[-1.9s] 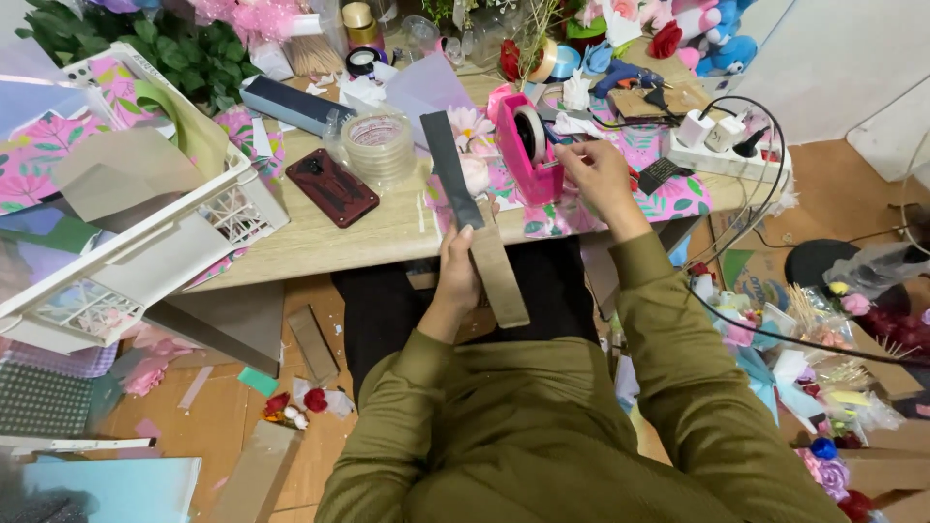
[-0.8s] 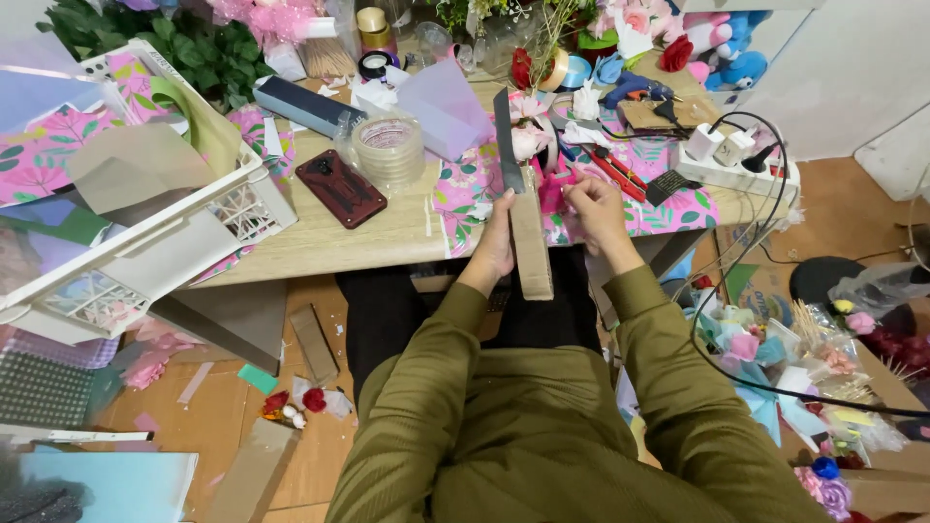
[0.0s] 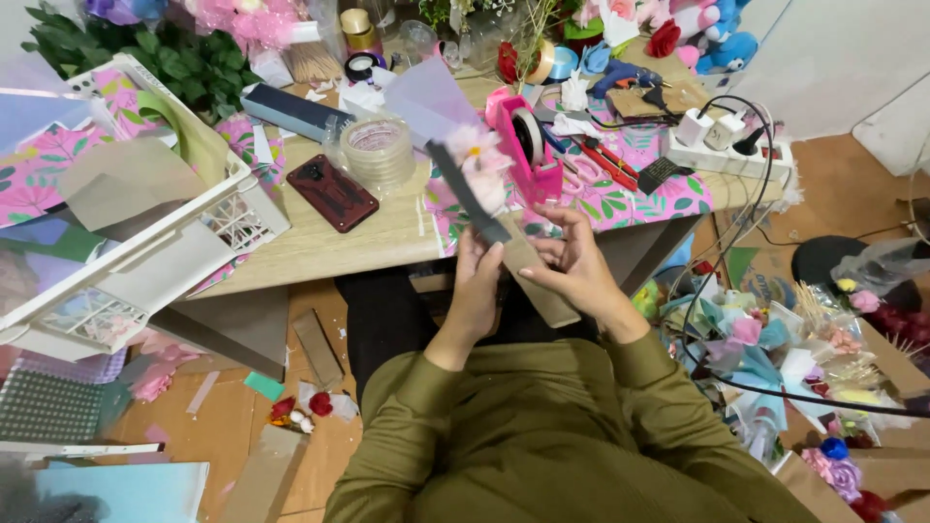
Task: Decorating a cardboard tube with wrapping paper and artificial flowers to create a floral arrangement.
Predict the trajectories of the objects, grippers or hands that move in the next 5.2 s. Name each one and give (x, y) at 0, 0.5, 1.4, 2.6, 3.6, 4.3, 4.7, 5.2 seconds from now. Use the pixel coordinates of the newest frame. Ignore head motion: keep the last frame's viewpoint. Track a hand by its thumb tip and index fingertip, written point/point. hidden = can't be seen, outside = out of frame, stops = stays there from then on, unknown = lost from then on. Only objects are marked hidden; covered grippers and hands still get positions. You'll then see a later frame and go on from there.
cardboard tube with pink flowers and dark paper: (498, 230) (474, 258) (467, 255) (456, 264) (469, 261) (477, 244) (474, 212) (480, 227)
left hand: (506, 243)/(485, 210) (464, 247)/(443, 230) (489, 261)/(431, 231) (477, 266)/(429, 247) (487, 260)/(455, 246) (487, 260)/(400, 219) (509, 279)/(453, 237) (470, 274)/(449, 240)
right hand: (522, 272)/(549, 211) (524, 271)/(525, 228) (490, 263)/(489, 259) (486, 270)/(494, 246) (500, 272)/(498, 247) (485, 308)/(495, 247) (477, 300)/(502, 248) (487, 289)/(508, 232)

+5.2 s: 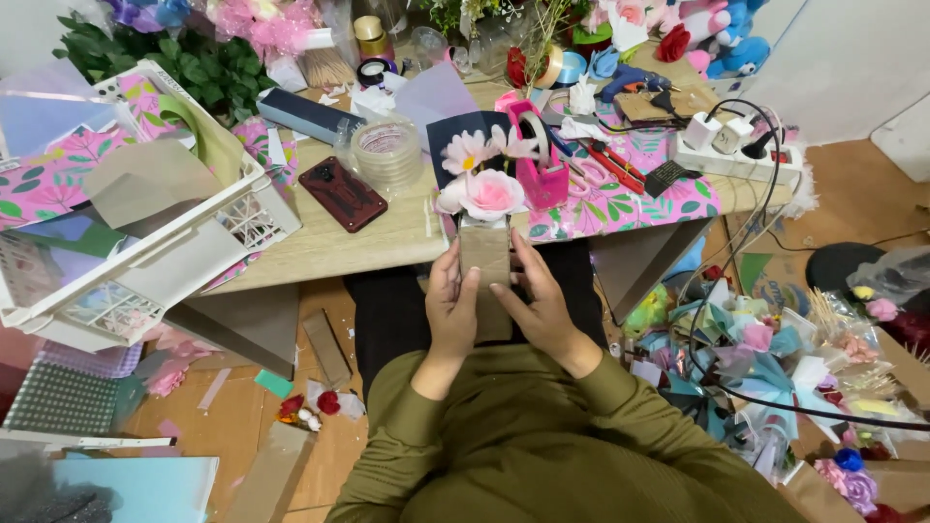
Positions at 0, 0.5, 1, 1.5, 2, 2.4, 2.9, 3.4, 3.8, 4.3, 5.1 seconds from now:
cardboard tube with pink flowers and dark paper: (484, 225) (509, 225) (477, 194) (528, 175) (527, 177) (521, 172) (523, 174) (503, 185) (461, 215) (455, 215) (466, 220)
left hand: (474, 271)/(454, 238) (498, 280)/(455, 233) (480, 246)/(448, 217) (524, 205)/(504, 180) (514, 203)/(508, 186) (512, 197)/(502, 182) (514, 195)/(511, 176) (500, 226)/(475, 190) (471, 274)/(447, 233) (463, 271)/(452, 239) (468, 282)/(460, 258)
right hand: (490, 286)/(511, 230) (520, 270)/(526, 220) (564, 163)/(567, 171) (547, 160)/(556, 168) (558, 166)/(567, 166) (567, 179)/(571, 181) (570, 185)/(571, 184) (577, 207)/(583, 206) (490, 263)/(494, 257) (468, 244)/(476, 239) (459, 255)/(485, 242)

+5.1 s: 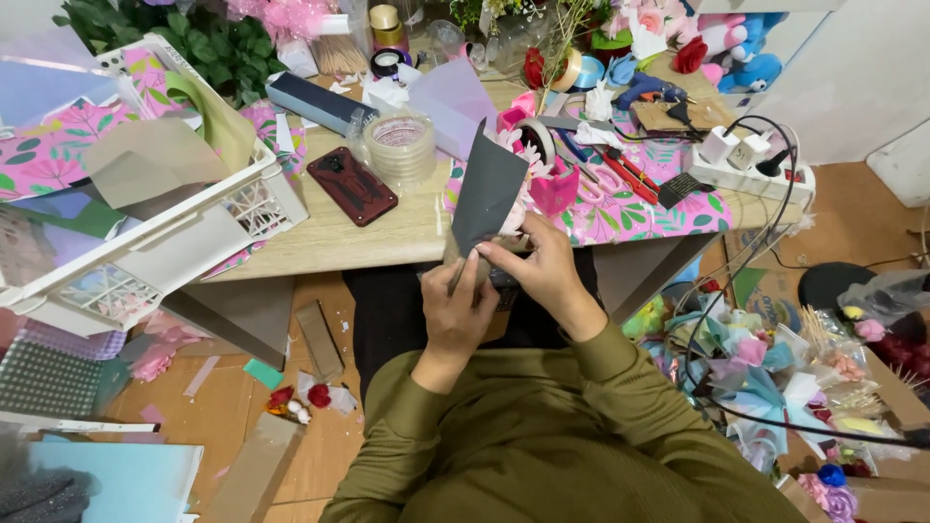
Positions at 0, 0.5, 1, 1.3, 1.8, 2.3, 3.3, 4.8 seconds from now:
cardboard tube with pink flowers and dark paper: (484, 215) (488, 221) (482, 219) (497, 225) (509, 226) (517, 230) (521, 234) (487, 238)
left hand: (481, 277)/(476, 252) (487, 281)/(478, 245) (486, 281)/(464, 240) (495, 287)/(479, 248) (505, 289)/(493, 249) (509, 297)/(491, 245) (513, 289)/(487, 252) (475, 275)/(455, 243)
right hand: (475, 250)/(500, 238) (490, 254)/(511, 256) (494, 258)/(506, 220) (486, 259)/(506, 220) (507, 256)/(523, 235) (515, 264)/(530, 230) (507, 265)/(533, 238) (505, 266)/(512, 232)

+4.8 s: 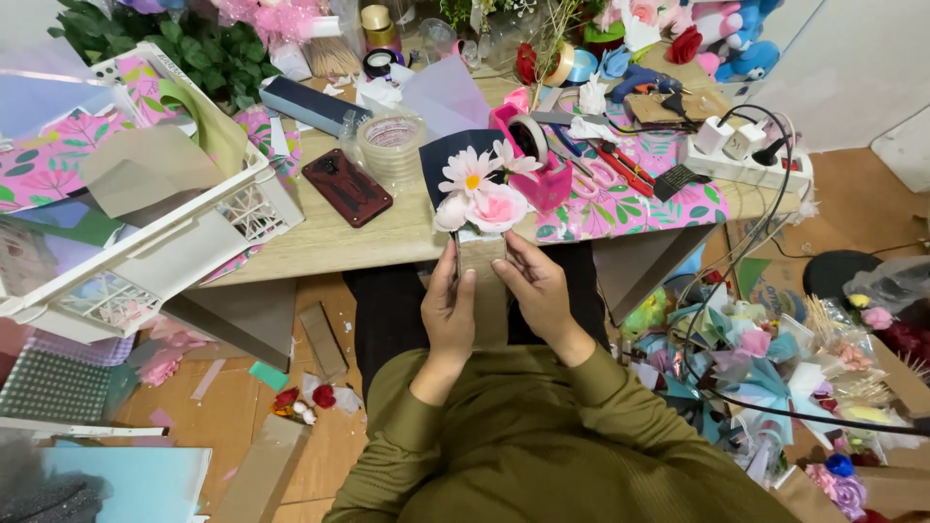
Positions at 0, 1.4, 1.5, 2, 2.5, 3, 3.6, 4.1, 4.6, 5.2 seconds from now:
cardboard tube with pink flowers and dark paper: (481, 235) (435, 117) (435, 117) (432, 111) stops
left hand: (470, 272)/(449, 241) (442, 184)/(416, 156) (442, 184)/(416, 155) (450, 190)/(403, 150) (449, 190)/(405, 151) (449, 190)/(408, 153) (448, 190)/(410, 155) (432, 182)/(409, 154) (435, 180)/(412, 154) (425, 179)/(409, 154)
right hand: (499, 263)/(506, 228) (446, 192)/(452, 154) (444, 192)/(451, 153) (448, 197)/(467, 148) (447, 193)/(465, 147) (445, 195)/(460, 149) (445, 194)/(457, 152) (450, 186)/(457, 152) stops

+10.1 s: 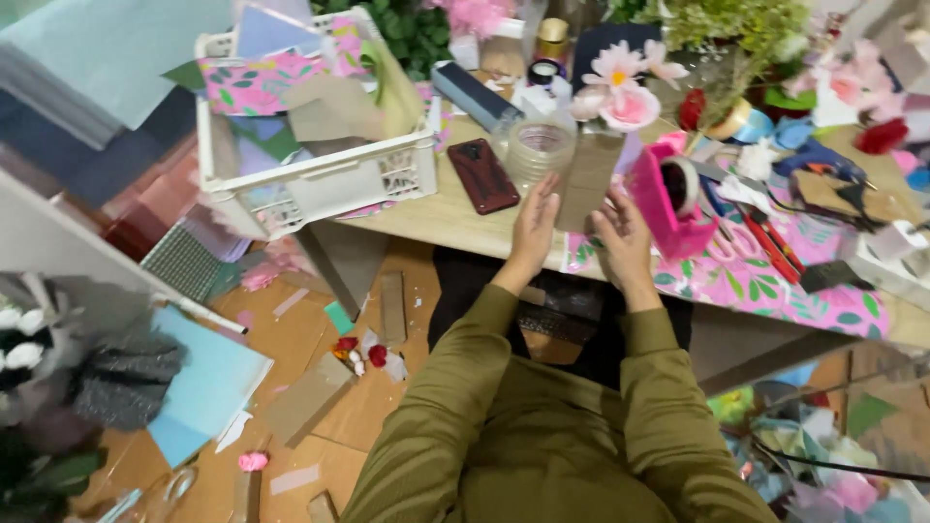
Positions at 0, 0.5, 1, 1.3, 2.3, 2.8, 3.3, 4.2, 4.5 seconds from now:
cardboard tube with pink flowers and dark paper: (600, 138) (619, 149) (630, 144) (632, 148) stops
translucent beige wrapping paper sheet: (337, 110) (337, 110) (356, 120) (354, 122) (294, 30) (347, 77) (511, 250) (508, 263) (492, 279)
left hand: (553, 195)/(549, 171) (455, 174)/(450, 155) (347, 129)/(307, 117) (352, 143)/(290, 119) (289, 93)/(289, 88) (307, 97)/(327, 94) (491, 278)/(493, 277) (505, 307)/(525, 274) (498, 294)/(507, 266)
right hand: (596, 215)/(611, 186) (615, 226)/(631, 197) (624, 227)/(635, 203) (622, 227)/(635, 204) (623, 231)/(631, 208) (658, 245)/(659, 237) (534, 308)/(575, 232) (534, 333)/(533, 285) (548, 304)/(559, 269)

